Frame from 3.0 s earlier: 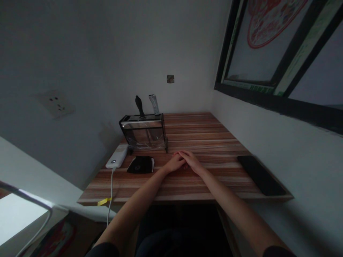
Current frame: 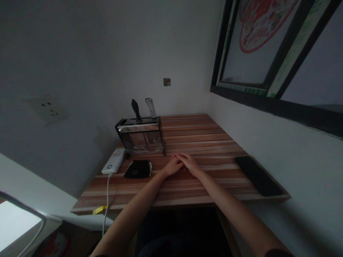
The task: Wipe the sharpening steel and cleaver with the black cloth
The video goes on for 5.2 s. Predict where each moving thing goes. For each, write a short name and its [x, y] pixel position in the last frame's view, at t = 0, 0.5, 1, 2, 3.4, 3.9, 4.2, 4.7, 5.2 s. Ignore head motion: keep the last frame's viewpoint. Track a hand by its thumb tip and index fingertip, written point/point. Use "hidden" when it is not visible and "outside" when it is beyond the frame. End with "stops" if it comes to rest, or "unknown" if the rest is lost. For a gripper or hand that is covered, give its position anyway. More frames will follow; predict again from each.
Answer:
left hand: [188, 164]/[189, 161] [188, 164]/[189, 162] [188, 163]/[189, 163] [188, 163]/[187, 167] [187, 163]/[187, 167] [187, 163]/[187, 167] [186, 163]/[187, 167] [187, 164]/[188, 166] [186, 170]/[187, 174]

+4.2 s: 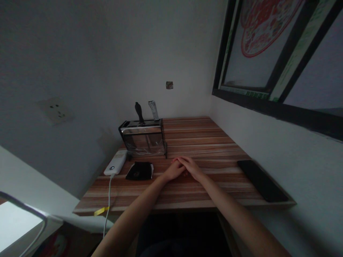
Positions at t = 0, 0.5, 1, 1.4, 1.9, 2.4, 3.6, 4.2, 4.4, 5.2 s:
metal knife rack with sharpening steel and cleaver: [144, 137] [144, 137] [144, 137] [144, 137] [144, 137] [144, 137] [170, 134] [182, 140] stops
left hand: [188, 166]/[189, 170] [189, 167]/[190, 170] [188, 173]/[189, 177] [135, 153]/[136, 153] [128, 141]/[126, 133] [130, 143]/[133, 137] [155, 139]/[154, 129] [167, 146]/[166, 133] stops
right hand: [178, 158]/[173, 161] [178, 158]/[173, 162] [178, 158]/[174, 162] [183, 151]/[179, 152] [164, 146]/[165, 134] [160, 142]/[159, 129] [187, 138]/[185, 125] [201, 144]/[197, 131] stops

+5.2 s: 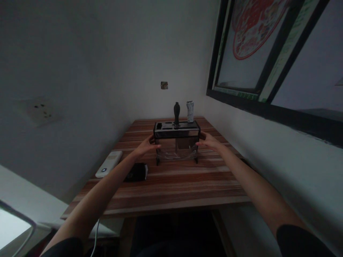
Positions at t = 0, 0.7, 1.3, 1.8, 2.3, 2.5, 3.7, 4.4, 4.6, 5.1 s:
black cloth: [137, 172] [137, 172] [137, 172] [136, 172] [138, 174] [147, 175] [183, 177] stops
left hand: [162, 146]/[162, 133] [155, 149]/[154, 133] [127, 170]/[130, 166] [127, 173]/[129, 171] [130, 174]/[131, 171] [139, 174]/[140, 171] [171, 176]/[171, 176] [182, 121]/[187, 121] [181, 118]/[184, 122] [181, 125]/[180, 127]
right hand: [195, 145]/[192, 132] [196, 145]/[197, 132] [155, 177]/[151, 174] [143, 174]/[147, 170] [148, 175]/[147, 173] [158, 176]/[158, 172] [193, 173]/[191, 175] stops

